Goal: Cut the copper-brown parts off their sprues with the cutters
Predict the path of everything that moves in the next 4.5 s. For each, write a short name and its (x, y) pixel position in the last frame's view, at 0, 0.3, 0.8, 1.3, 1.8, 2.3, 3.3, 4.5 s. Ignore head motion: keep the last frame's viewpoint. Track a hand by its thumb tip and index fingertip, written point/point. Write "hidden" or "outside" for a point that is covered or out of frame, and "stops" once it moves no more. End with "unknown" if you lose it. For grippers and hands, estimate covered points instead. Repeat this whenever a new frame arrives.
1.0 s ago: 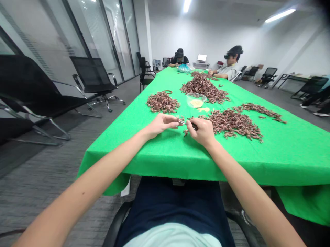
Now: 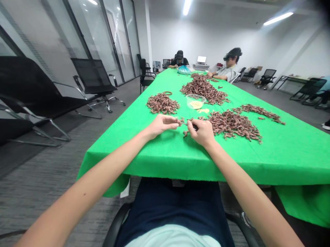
small black-handled cutters: (192, 126) (192, 126) (192, 127) (192, 127) (190, 127) (189, 128) (197, 121) (193, 124)
small copper-brown part: (179, 122) (178, 122) (177, 122) (178, 120) (168, 116) hidden hidden hidden
left hand: (180, 127)/(181, 124) (180, 128)/(180, 123) (180, 128)/(177, 124) (180, 127)/(181, 122) (173, 119)/(170, 119) unknown
right hand: (187, 123)/(191, 131) (187, 123)/(190, 130) (187, 123)/(189, 129) (187, 124)/(189, 129) (186, 125)/(188, 129) (185, 126)/(188, 131) (194, 117)/(196, 125) (189, 122)/(191, 125)

